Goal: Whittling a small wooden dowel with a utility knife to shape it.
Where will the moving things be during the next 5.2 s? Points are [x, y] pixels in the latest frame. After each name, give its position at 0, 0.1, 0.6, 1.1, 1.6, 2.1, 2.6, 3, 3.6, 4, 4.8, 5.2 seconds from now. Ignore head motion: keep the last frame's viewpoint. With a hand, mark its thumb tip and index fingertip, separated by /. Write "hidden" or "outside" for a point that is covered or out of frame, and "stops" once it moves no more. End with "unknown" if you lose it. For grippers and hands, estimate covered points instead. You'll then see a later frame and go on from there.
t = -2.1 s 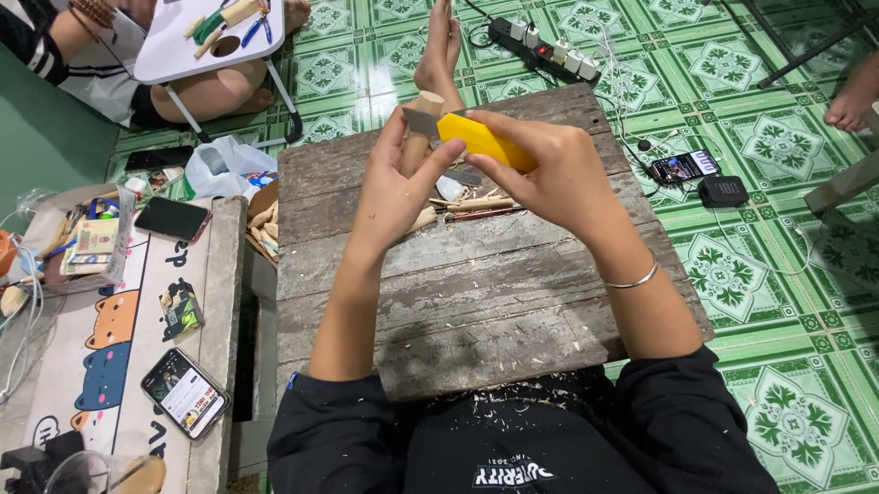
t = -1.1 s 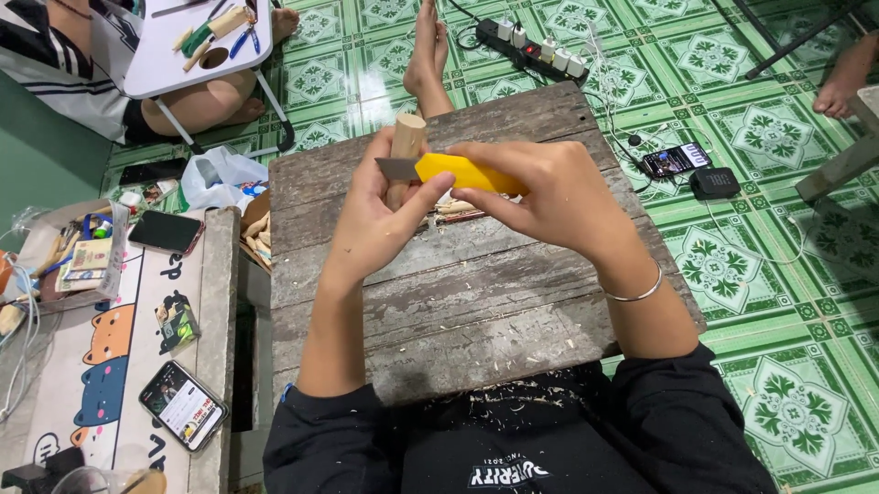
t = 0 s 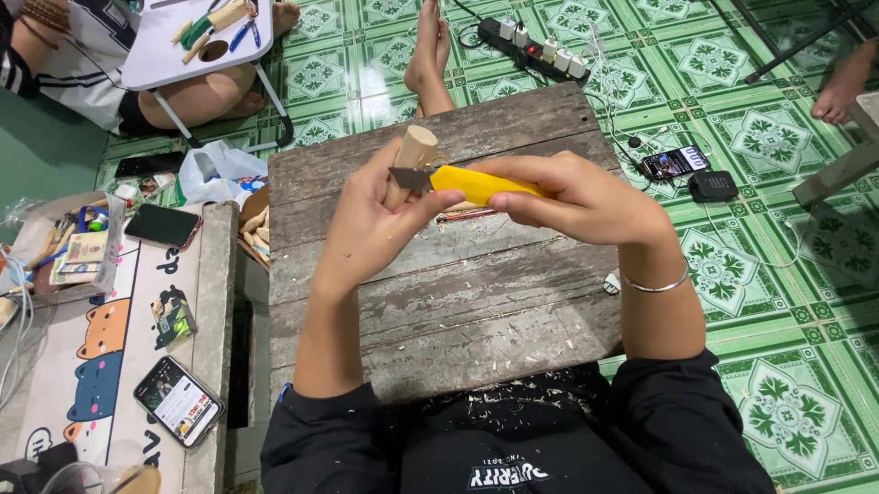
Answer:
wooden dowel: [407, 165] [404, 160] [398, 141] [390, 147] [399, 150] [387, 144] [405, 163] [391, 162] [398, 159] [412, 152] [419, 164] [400, 154]
yellow utility knife: [474, 184] [470, 176] [461, 168] [458, 149] [462, 169] [443, 149] [466, 182] [451, 160] [465, 168] [471, 170] [483, 183] [468, 161]
left hand: [463, 197]/[435, 185] [467, 188]/[437, 175] [468, 168]/[434, 156] [451, 142]/[417, 165] [466, 164]/[438, 155] [437, 134]/[423, 145] [459, 188]/[438, 172] [447, 152]/[420, 157] [459, 169]/[424, 168] [460, 171]/[442, 150] [470, 184]/[451, 165] [459, 158]/[436, 154]
right hand: [500, 199]/[462, 180] [499, 192]/[457, 169] [485, 177]/[449, 160] [484, 156]/[448, 133] [486, 176]/[449, 164] [474, 160]/[437, 131] [489, 188]/[451, 178] [479, 176]/[441, 155] [490, 173]/[454, 160] [496, 177]/[464, 169] [508, 185]/[479, 195] [493, 169]/[462, 175]

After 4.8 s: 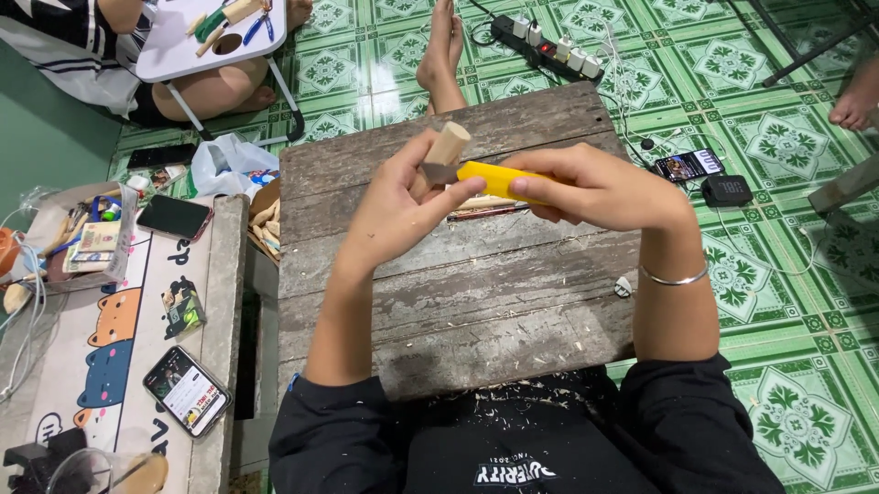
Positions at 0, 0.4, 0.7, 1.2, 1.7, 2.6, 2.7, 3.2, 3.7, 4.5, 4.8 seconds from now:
wooden dowel: [435, 161] [417, 150] [419, 149] [413, 151] [422, 154] [426, 157] [424, 157] [432, 159] [420, 154] [420, 153] [412, 151]
yellow utility knife: [497, 181] [484, 158] [475, 164] [476, 154] [488, 165] [497, 167] [496, 167] [498, 175] [479, 160] [486, 163] [482, 154]
left hand: [485, 181]/[467, 162] [476, 155]/[452, 151] [469, 156]/[453, 149] [468, 146]/[448, 153] [478, 168]/[451, 167] [491, 171]/[461, 174] [491, 171]/[461, 173] [487, 190]/[454, 177] [483, 161]/[441, 186] [479, 164]/[452, 162] [475, 152]/[447, 161]
right hand: [523, 184]/[493, 193] [509, 166]/[477, 172] [495, 170]/[469, 181] [502, 159]/[474, 174] [514, 169]/[484, 173] [523, 173]/[493, 175] [523, 172]/[493, 173] [524, 178]/[497, 187] [501, 169]/[481, 179] [508, 167]/[483, 171] [503, 160]/[474, 168]

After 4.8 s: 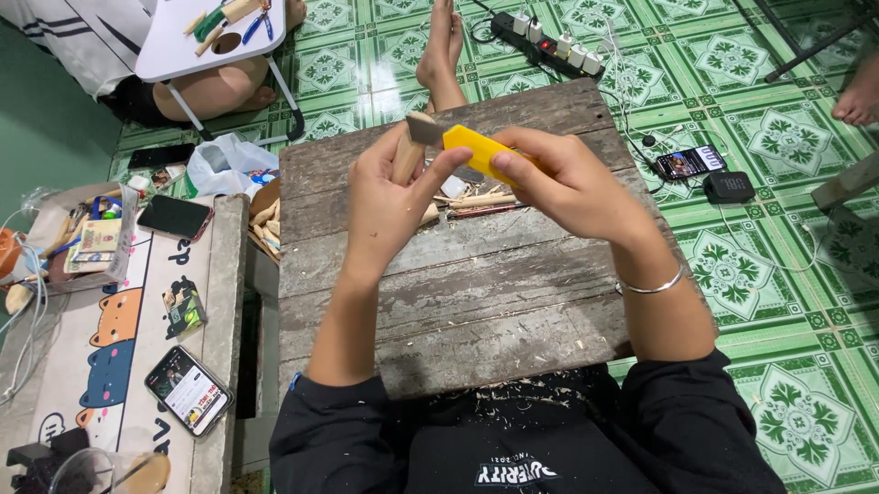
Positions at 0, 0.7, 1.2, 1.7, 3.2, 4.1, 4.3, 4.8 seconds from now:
wooden dowel: [409, 150] [411, 153] [410, 150] [410, 145] [428, 160] [439, 151] [434, 151] [431, 162]
yellow utility knife: [479, 152] [483, 167] [480, 159] [478, 166] [488, 177] [501, 159] [492, 154] [489, 185]
left hand: [473, 151]/[445, 160] [479, 167]/[445, 173] [473, 160]/[447, 166] [480, 162]/[453, 155] [481, 188]/[456, 184] [496, 166]/[466, 172] [491, 151]/[455, 177] [483, 196]/[454, 187]
right hand: [501, 159]/[472, 167] [502, 167]/[479, 177] [500, 161]/[472, 162] [495, 169]/[472, 172] [503, 179]/[475, 179] [519, 156]/[532, 196] [510, 156]/[515, 201] [507, 183]/[519, 222]

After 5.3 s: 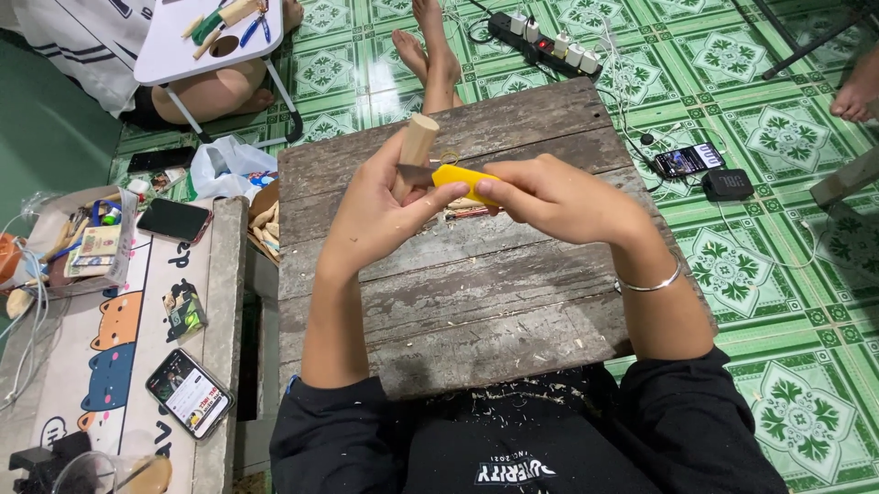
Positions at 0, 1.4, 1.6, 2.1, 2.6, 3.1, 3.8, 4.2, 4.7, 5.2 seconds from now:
wooden dowel: [412, 156] [423, 159] [420, 158] [428, 153] [405, 132] [418, 142] [411, 131] stops
yellow utility knife: [471, 184] [489, 176] [485, 162] [490, 171] [505, 131] [484, 179] [479, 169] [476, 166] [478, 170] [474, 162]
left hand: [471, 191]/[441, 175] [486, 179]/[449, 183] [486, 165]/[438, 184] [468, 187]/[455, 148] [419, 147]/[418, 98] [455, 193]/[442, 109] [456, 180]/[437, 98] [456, 170]/[432, 90] [452, 178]/[413, 88] [455, 165]/[427, 92]
right hand: [486, 182]/[494, 217] [507, 171]/[516, 206] [501, 162]/[505, 201] [508, 166]/[517, 192] [493, 168]/[494, 95] [483, 209]/[460, 157] [478, 190]/[462, 143] [473, 189]/[457, 140] [473, 191]/[459, 146] [469, 181]/[457, 134]

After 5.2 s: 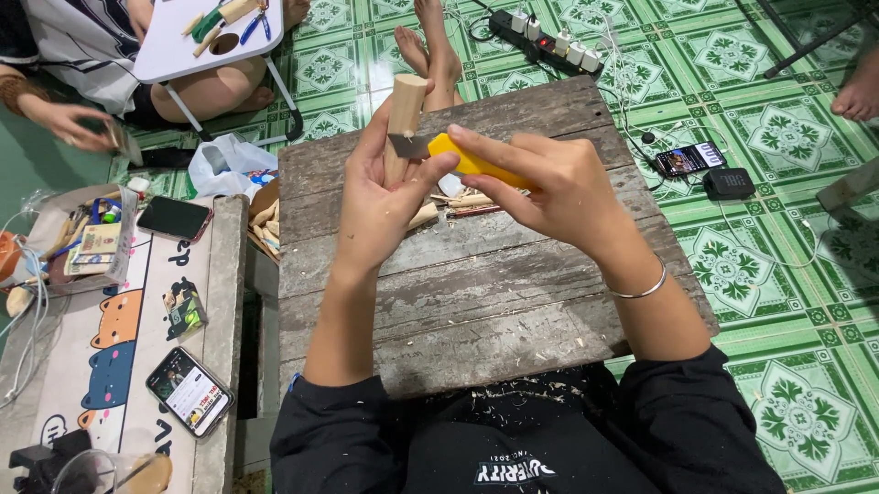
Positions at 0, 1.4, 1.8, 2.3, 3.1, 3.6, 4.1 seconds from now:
wooden dowel: [402, 129] [413, 151] [404, 147] [403, 139] [287, 162] [284, 174] [282, 177]
yellow utility knife: [472, 161] [484, 177] [478, 172] [464, 164] [373, 179] [372, 191] [370, 194]
left hand: [453, 163]/[425, 90] [461, 195]/[428, 94] [457, 185]/[418, 94] [457, 174]/[407, 80] [350, 171]/[274, 98] [352, 188]/[269, 111] [351, 190]/[269, 115]
right hand: [468, 179]/[455, 132] [481, 195]/[464, 151] [478, 191]/[461, 145] [463, 186]/[452, 129] [475, 453]/[493, 452] [515, 466]/[523, 462] [494, 480]/[499, 475]

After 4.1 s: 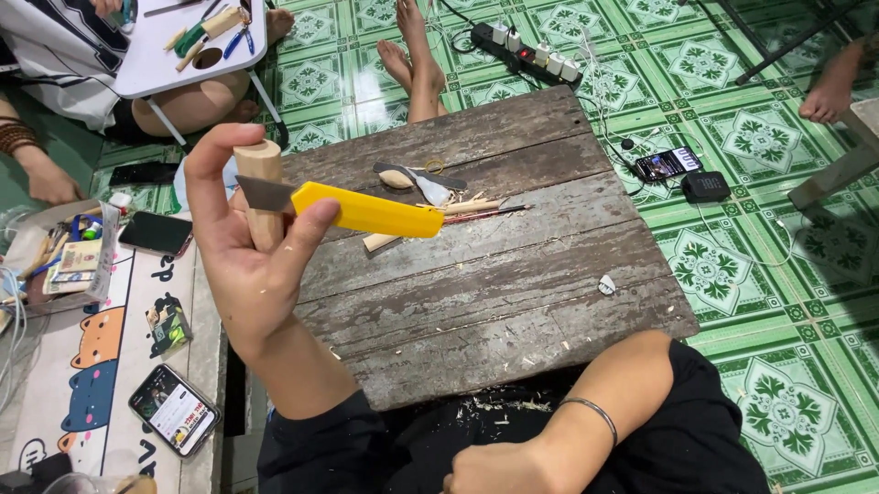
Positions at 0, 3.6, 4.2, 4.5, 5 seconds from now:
wooden dowel: [262, 195] [372, 171] [419, 167] [413, 161] [402, 152]
yellow utility knife: [352, 210] [432, 201] [480, 189] [478, 184] [470, 166]
left hand: [333, 206]/[247, 134] [435, 193]/[386, 104] [466, 202]/[450, 122] [460, 184]/[444, 98] [447, 161]/[429, 96]
right hand: [485, 490]/[490, 484] [630, 328]/[844, 185] [478, 203]/[457, 180] [477, 193]/[455, 175] [464, 175]/[449, 156]

